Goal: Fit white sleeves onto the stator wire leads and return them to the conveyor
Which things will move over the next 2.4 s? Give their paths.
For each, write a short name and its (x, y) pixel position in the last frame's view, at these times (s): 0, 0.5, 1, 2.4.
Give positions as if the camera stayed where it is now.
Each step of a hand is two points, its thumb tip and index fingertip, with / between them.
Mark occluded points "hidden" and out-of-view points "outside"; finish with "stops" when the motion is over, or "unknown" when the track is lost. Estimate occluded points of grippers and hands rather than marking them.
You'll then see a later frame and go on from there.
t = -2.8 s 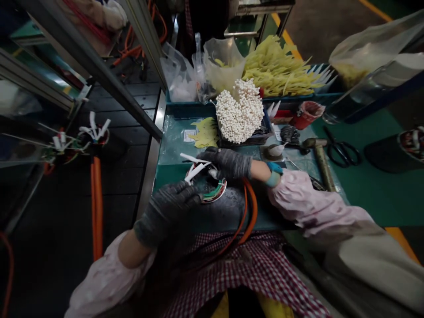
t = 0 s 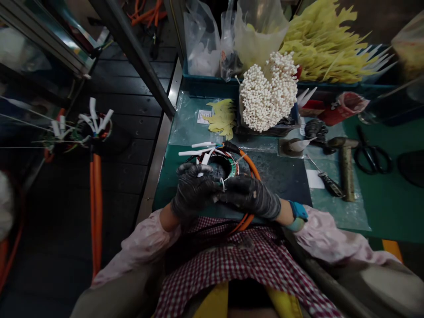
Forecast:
stator with white-sleeved leads and orange cables: (217, 171) (215, 171) (215, 170) (226, 193)
small glue bottle with thin nozzle: (299, 146) (299, 146) (299, 144) (252, 212)
left hand: (216, 188)/(215, 184) (219, 185)/(218, 186) (191, 177)/(193, 159) (229, 195)/(230, 175)
right hand: (222, 195)/(217, 193) (215, 178)/(208, 181) (300, 147)/(307, 144) (242, 217)/(238, 203)

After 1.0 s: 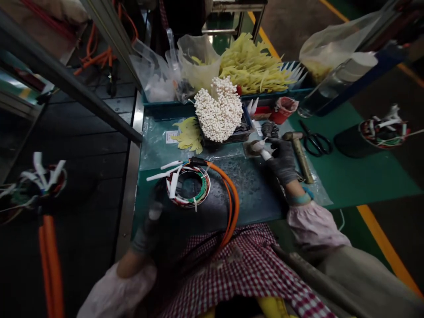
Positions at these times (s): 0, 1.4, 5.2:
stator with white-sleeved leads and orange cables: (189, 187) (201, 208) hidden
small glue bottle with thin nozzle: (259, 146) (232, 220) (257, 149)
left hand: (165, 201)/(167, 182) (202, 210)/(203, 189) unknown
right hand: (259, 148)/(264, 144) (222, 227)/(217, 214) unknown

